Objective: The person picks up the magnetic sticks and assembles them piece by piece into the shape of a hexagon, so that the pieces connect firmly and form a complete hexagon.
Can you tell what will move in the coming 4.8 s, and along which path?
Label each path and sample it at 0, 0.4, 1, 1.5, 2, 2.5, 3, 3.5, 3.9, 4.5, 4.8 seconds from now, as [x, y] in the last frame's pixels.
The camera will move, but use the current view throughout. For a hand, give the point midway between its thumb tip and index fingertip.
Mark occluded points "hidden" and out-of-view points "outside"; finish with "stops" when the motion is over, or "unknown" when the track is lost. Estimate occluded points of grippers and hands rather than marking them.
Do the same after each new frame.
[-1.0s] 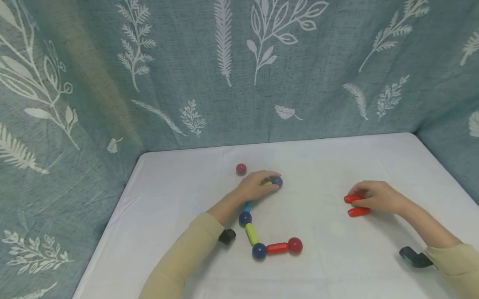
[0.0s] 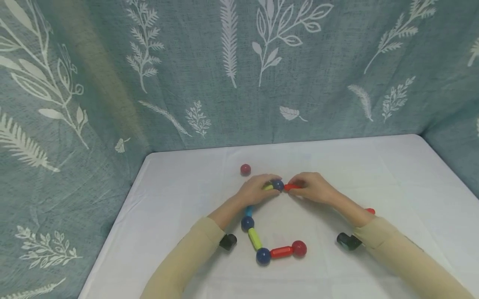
red magnetic stick: [293, 187] [284, 189] [269, 191] [269, 192] [268, 192] [268, 190] [270, 191] [273, 188] stops
red magnetic stick: [367, 212] [367, 212] [367, 212] [367, 212] [367, 212] [367, 212] [367, 212] [367, 212] [365, 213] [312, 197] [300, 193]
red magnetic ball: [245, 169] [245, 169] [245, 169] [246, 170] [268, 174] [283, 185] stops
chain of magnetic sticks and balls: [254, 238] [256, 249] [254, 257] stops
left hand: [269, 184] [261, 187] [256, 191] [255, 192] [255, 192] [255, 191] [263, 190] [272, 188] stops
right hand: [279, 188] [274, 189] [256, 177] [235, 170] [256, 174] [269, 185] [271, 186] [308, 192] [344, 213] [297, 200] [285, 195]

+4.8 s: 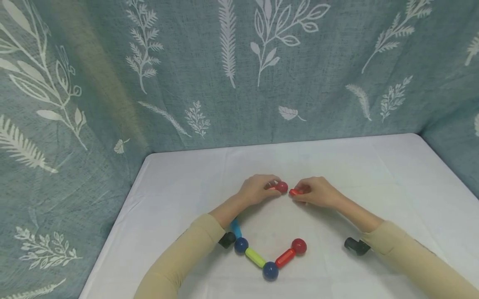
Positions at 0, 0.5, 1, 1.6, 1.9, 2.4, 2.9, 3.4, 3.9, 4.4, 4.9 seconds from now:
red magnetic stick: [272, 188] [280, 185] [288, 182] [298, 181] [296, 190] [294, 189] [295, 186] [296, 184] [298, 184] [299, 183] [302, 181]
red magnetic stick: [299, 192] [292, 187] [309, 196] [306, 202] [301, 213] [299, 214] [302, 210] [303, 208] [306, 207] [308, 205] [309, 204]
red magnetic ball: [282, 188] [281, 188] [303, 182] hidden hidden hidden hidden hidden hidden hidden hidden
chain of magnetic sticks and balls: [256, 257] [255, 258] [252, 228] [252, 210] [252, 210] [254, 211] [257, 216] [259, 215] [258, 213] [259, 210] [260, 208]
left hand: [270, 186] [275, 192] [278, 242] [278, 227] [279, 225] [262, 187] [254, 175] [257, 176] [253, 218] [246, 191] [248, 188]
right hand: [284, 194] [271, 187] [290, 184] [292, 204] [288, 214] [279, 186] [277, 178] [281, 182] [289, 216] [293, 185] [294, 186]

